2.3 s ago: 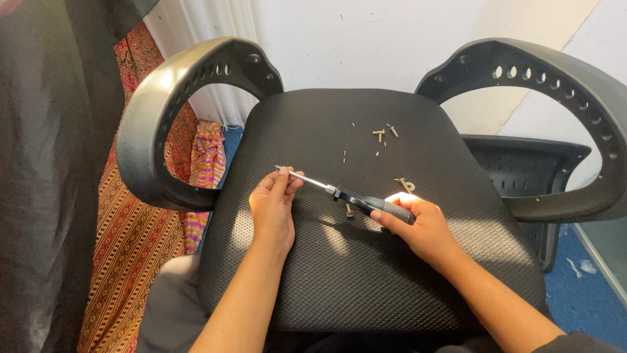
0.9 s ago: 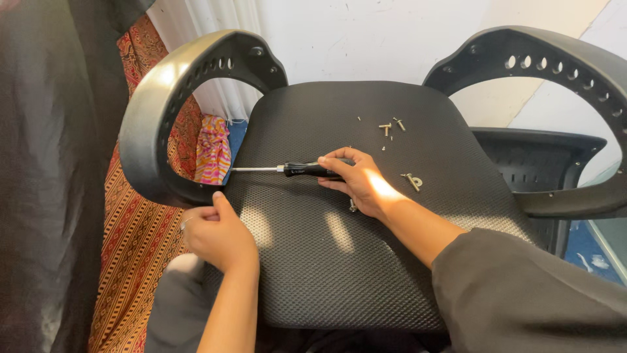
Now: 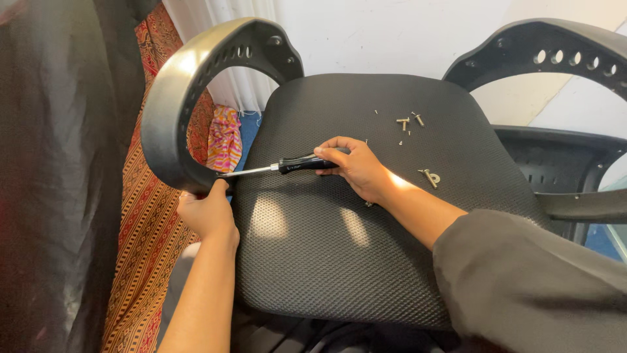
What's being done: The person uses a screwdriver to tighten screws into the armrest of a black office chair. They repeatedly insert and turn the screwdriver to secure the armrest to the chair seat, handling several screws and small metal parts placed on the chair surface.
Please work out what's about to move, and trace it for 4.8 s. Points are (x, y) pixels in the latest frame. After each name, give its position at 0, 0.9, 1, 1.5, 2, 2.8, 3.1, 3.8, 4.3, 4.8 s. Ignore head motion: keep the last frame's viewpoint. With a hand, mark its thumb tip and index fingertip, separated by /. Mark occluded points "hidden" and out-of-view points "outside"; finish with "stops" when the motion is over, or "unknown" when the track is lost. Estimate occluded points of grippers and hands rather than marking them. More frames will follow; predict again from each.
right hand: (319, 148)/(317, 154) (320, 152)/(316, 154) (320, 153)/(315, 154) (319, 162)/(316, 168) (318, 191)/(310, 168) (317, 187)/(312, 175) (314, 190)/(311, 169) (316, 184)/(312, 172) (320, 185)/(316, 169) (317, 189)/(315, 172)

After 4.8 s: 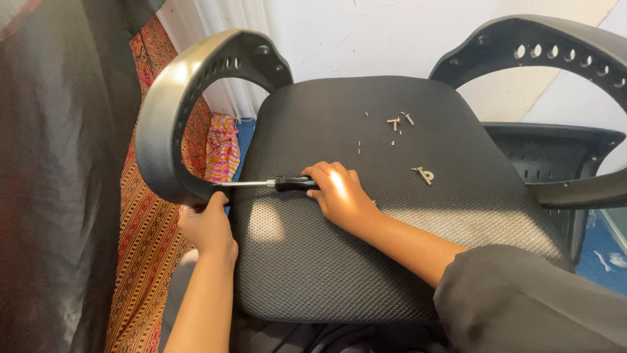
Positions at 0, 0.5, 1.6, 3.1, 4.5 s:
left hand: (222, 194)/(211, 190) (224, 197)/(211, 192) (224, 196)/(210, 189) (224, 196)/(210, 193) (231, 182)/(240, 171)
right hand: (308, 194)/(305, 177) (309, 191)/(303, 167) (310, 188)/(309, 171) (315, 189)/(314, 162) (327, 183)/(318, 164)

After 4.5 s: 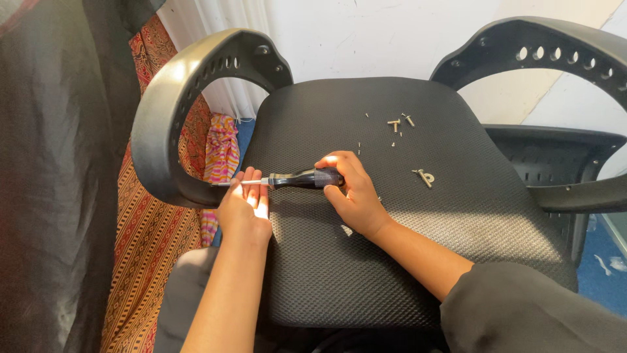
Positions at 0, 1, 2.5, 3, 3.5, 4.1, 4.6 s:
left hand: (232, 182)/(241, 171) (233, 177)/(243, 174) (239, 177)/(246, 176) (240, 176)/(247, 175) (237, 179)/(245, 178) (238, 177)/(245, 175) (243, 176)/(244, 174)
right hand: (329, 184)/(320, 165) (329, 170)/(325, 155) (327, 173)/(325, 159) (333, 172)/(327, 156) (333, 170)/(325, 154) (334, 174)/(326, 151) (322, 165)/(320, 176)

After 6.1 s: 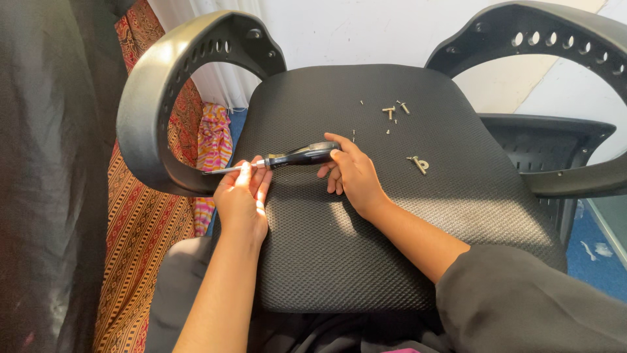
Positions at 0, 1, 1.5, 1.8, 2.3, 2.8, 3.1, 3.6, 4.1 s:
right hand: (338, 150)/(325, 136) (337, 153)/(324, 142) (338, 150)/(327, 142) (334, 143)/(323, 153) (335, 142)/(327, 159) (332, 141)/(326, 147) (325, 149)/(324, 148) (316, 147)/(316, 149) (310, 172)/(310, 149)

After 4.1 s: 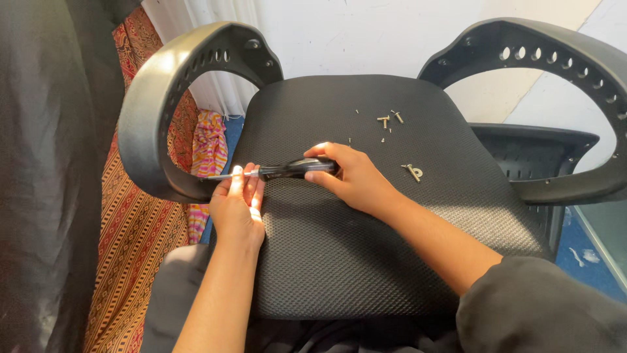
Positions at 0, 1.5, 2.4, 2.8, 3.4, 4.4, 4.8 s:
right hand: (308, 178)/(308, 156) (290, 159)/(295, 147) (302, 167)/(297, 141) (301, 144)/(302, 144) (300, 152)/(303, 152) (298, 183)/(299, 155) (289, 166)/(298, 179)

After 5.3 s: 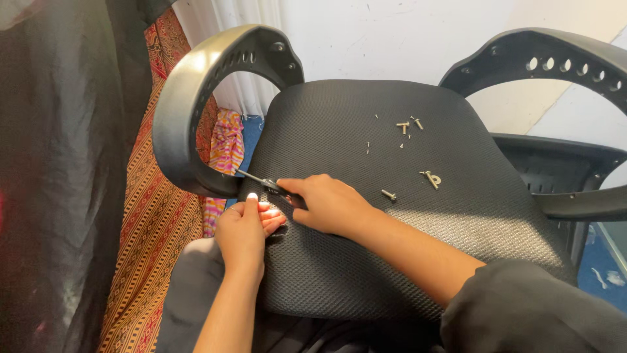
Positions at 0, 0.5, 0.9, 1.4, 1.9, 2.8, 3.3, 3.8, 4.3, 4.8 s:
black-handled screwdriver: (278, 189) (275, 194) (259, 215) (245, 196) (259, 201) (265, 202) (275, 212) (291, 207) (299, 194) (302, 192)
left hand: (252, 193)/(268, 206) (228, 199)/(250, 214) (218, 201)/(243, 218) (188, 215)/(220, 227) (190, 213)/(224, 225) (196, 211)/(229, 223) (200, 211)/(231, 222) (202, 209)/(232, 220) stops
right hand: (293, 209)/(280, 182) (303, 218)/(292, 214) (297, 248)/(276, 214) (243, 234)/(254, 209) (288, 232)/(273, 209) (265, 202)/(267, 217) (302, 236)/(297, 220) (299, 205)/(303, 218) (312, 186)/(307, 191) (334, 198)/(304, 190)

